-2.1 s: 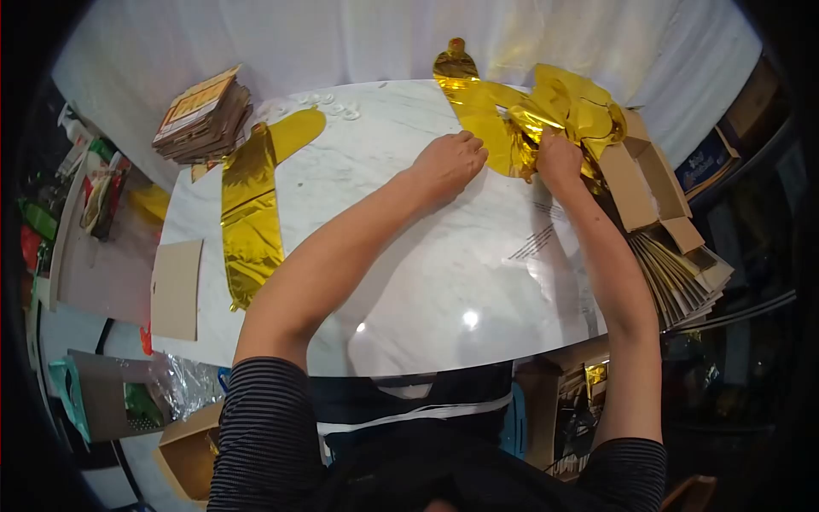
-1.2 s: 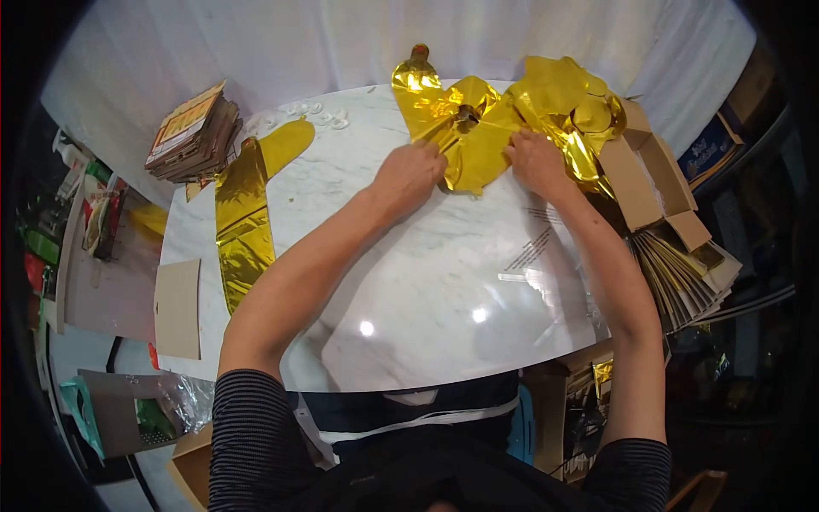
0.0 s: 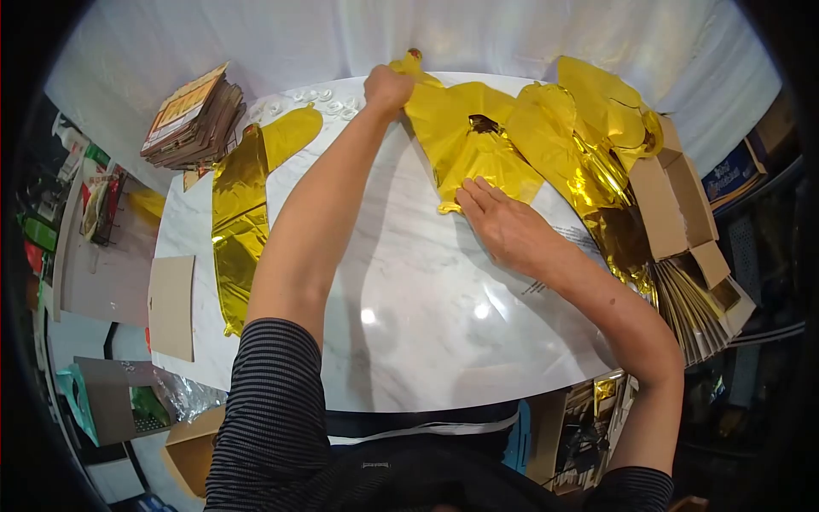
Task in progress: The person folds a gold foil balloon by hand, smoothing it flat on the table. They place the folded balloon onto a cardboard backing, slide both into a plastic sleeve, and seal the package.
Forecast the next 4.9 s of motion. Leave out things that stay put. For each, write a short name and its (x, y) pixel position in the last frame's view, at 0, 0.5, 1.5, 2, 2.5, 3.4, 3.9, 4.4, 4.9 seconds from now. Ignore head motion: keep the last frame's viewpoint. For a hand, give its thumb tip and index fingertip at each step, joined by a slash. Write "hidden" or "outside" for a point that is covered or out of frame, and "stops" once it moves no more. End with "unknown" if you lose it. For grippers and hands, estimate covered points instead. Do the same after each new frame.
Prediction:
gold foil letter A balloon: (473, 141) (446, 123) (436, 122) (437, 119) (442, 112) (463, 80) (530, 22) (584, 8) (448, 229)
left hand: (409, 82)/(399, 83) (380, 80)/(364, 69) (419, 163)/(417, 157) (432, 162)/(424, 151) (431, 157)/(422, 153) (438, 135)/(424, 117) (454, 138)/(447, 104) (479, 124)/(463, 107) (397, 168)/(405, 165)
right hand: (483, 221)/(468, 191) (456, 174)/(463, 171) (458, 160)/(461, 158) (451, 156)/(466, 157) (449, 158)/(459, 158) (475, 49)/(485, 61) outside outside (394, 349)/(397, 345)

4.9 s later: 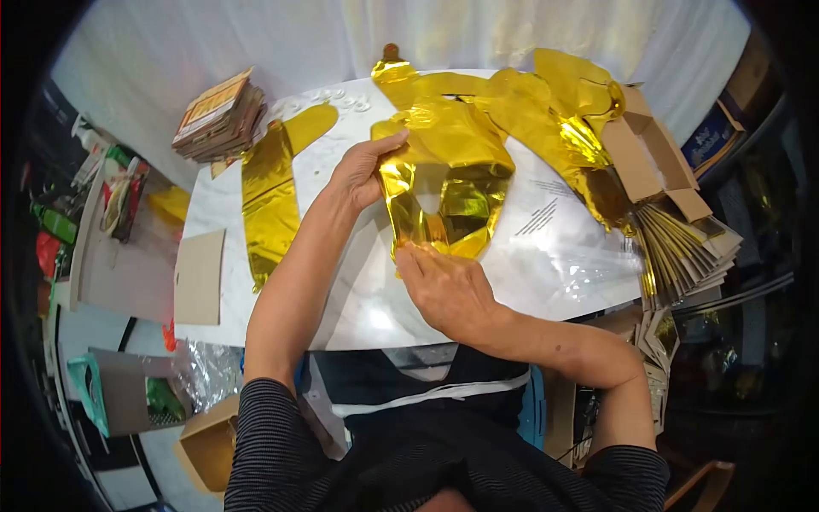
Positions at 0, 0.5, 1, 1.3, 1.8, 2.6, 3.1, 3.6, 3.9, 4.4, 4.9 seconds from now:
gold foil letter A balloon: (445, 169) (410, 219) (428, 223) (433, 220) (407, 240) (409, 225) (402, 196) stops
gold foil letter L balloon: (269, 192) (269, 192) (269, 192) (269, 192) (269, 192) (269, 192) (283, 200) (286, 197) stops
left hand: (404, 133)/(410, 133) (355, 154)/(371, 158) (335, 154)/(380, 151) (394, 160)/(409, 162) (339, 189)/(318, 168) (332, 234)/(314, 207) (248, 310)/(238, 295) (260, 270)/(257, 261) (257, 266)/(256, 263) (256, 262)/(255, 260) (263, 269)/(259, 261)
right hand: (409, 267)/(411, 261) (434, 328)/(425, 287) (444, 327)/(441, 294) (452, 321)/(452, 295) (473, 256)/(475, 223) (449, 248)/(449, 209) (304, 285)/(286, 271) (287, 270)/(295, 259) (278, 260)/(285, 249) (288, 277)/(282, 272) (286, 266)/(294, 256)

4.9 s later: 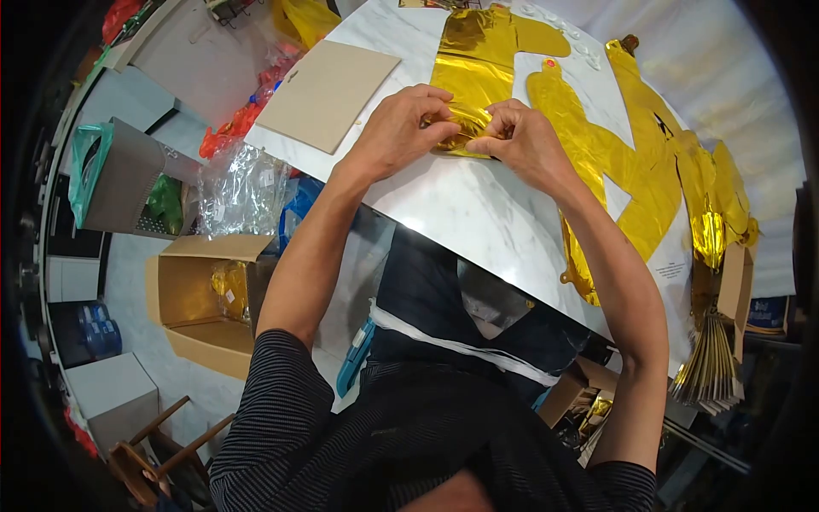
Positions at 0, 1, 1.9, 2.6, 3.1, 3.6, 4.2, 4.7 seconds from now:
gold foil letter L balloon: (475, 73) (475, 69) (476, 54) outside outside hidden (788, 207) (631, 211)
left hand: (450, 131)/(448, 119) (449, 134)/(438, 123) (449, 127)/(432, 74) (497, 50)/(491, 38) (527, 14)/outside (742, 146)/(735, 120) (714, 103)/(711, 99) (633, 116)/(632, 109)
right hand: (477, 147)/(496, 143) (474, 109)/(469, 99) (483, 82)/(492, 85) outside unknown

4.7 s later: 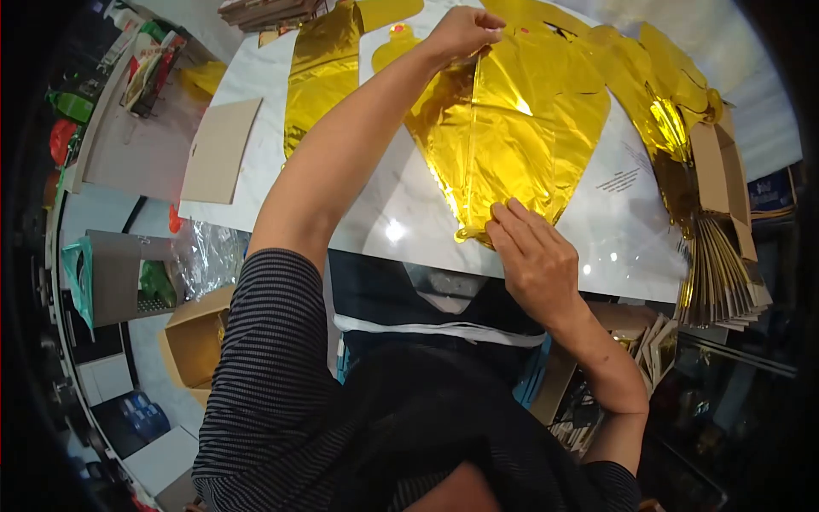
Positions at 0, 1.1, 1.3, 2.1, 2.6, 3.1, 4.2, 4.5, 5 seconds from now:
wide gold foil letter balloon: (650, 109) (650, 109) (650, 109) (650, 109) (656, 108) (654, 116) hidden (755, 100) (704, 90)
left hand: (500, 34)/(502, 28) (477, 30)/(474, 12) (477, 33)/(475, 15) (506, 84)/(502, 75) (504, 82)/(503, 75) (600, 100)/(609, 87) (643, 118)/(645, 96) unknown
right hand: (507, 240)/(498, 223) (480, 258)/(490, 227) (480, 258)/(491, 228) (533, 232)/(541, 206) (657, 149)/(655, 154) (659, 139)/(668, 138) unknown

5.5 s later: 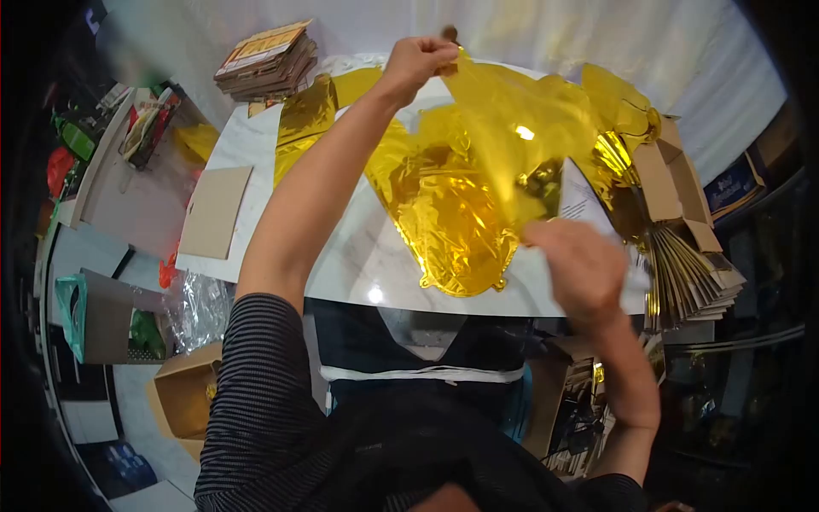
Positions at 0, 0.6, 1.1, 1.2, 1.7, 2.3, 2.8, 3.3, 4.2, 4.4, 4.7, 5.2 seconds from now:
gold foil letter A balloon: (390, 173) (390, 173) (390, 173) (390, 173) (390, 173) (390, 173) (390, 173) (390, 173) (409, 170) (428, 176) (450, 167) (448, 172)
wide gold foil letter balloon: (518, 134) (480, 189) (477, 179) (476, 179) (470, 184) (469, 185) (475, 195) (474, 185) (479, 196) (480, 197) (492, 197) (486, 198)
left hand: (459, 51)/(457, 51) (449, 101)/(447, 85) (443, 95)/(442, 85) (441, 96)/(439, 86) (427, 104)/(427, 93) (426, 105)/(427, 94) (429, 108)/(429, 95) (399, 105)/(386, 91) (387, 146)/(381, 132) (427, 138)/(419, 123) (427, 146)/(424, 129) (424, 195)/(427, 152)
right hand: (555, 238)/(541, 229) (457, 288)/(452, 279) (455, 290)/(450, 281) (455, 291)/(449, 282) (449, 294)/(445, 284) (441, 305)/(444, 280) (449, 167)/(452, 142) (446, 173)/(453, 149) (447, 174)/(454, 153) (450, 174)/(454, 152) stops

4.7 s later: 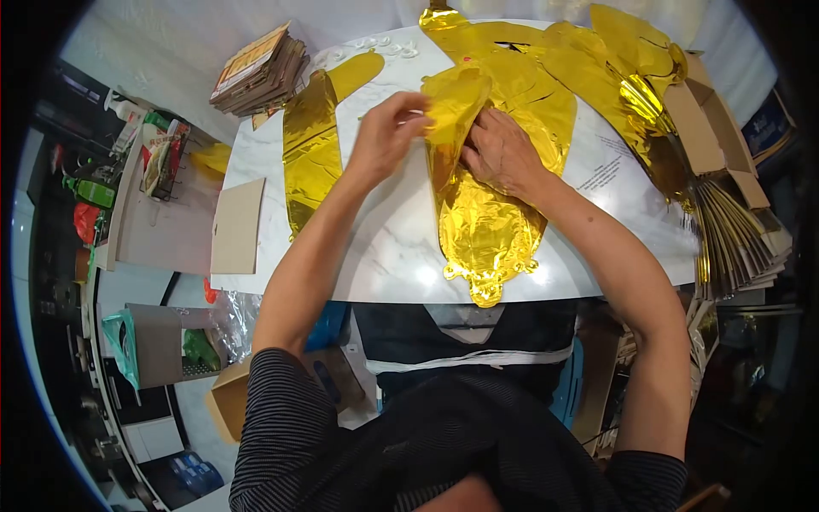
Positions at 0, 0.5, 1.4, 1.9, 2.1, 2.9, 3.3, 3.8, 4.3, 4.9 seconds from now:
gold foil letter A balloon: (454, 143) (450, 149) (445, 170) (446, 166) (455, 175) (461, 196) (471, 175) (470, 164) (491, 164) (469, 163)
wide gold foil letter balloon: (509, 169) (504, 172) (498, 168) (497, 165) (498, 173) (496, 186) (505, 175) (509, 166) (521, 167) (511, 167)
left hand: (429, 124)/(424, 105) (437, 177)/(432, 130) (448, 183)/(452, 136) (448, 187)/(456, 142) (441, 221)/(448, 172) (442, 214)/(447, 165) (463, 177)/(458, 126) (463, 178)/(467, 136) unknown
right hand: (467, 146)/(462, 127) (467, 145)/(459, 123) (484, 109)/(476, 90) (471, 160)/(462, 139) (472, 160)/(465, 140) (471, 161)/(462, 141) (468, 162)/(465, 146) (574, 105)/(579, 122) (570, 106)/(583, 116) (596, 112)/(596, 99)

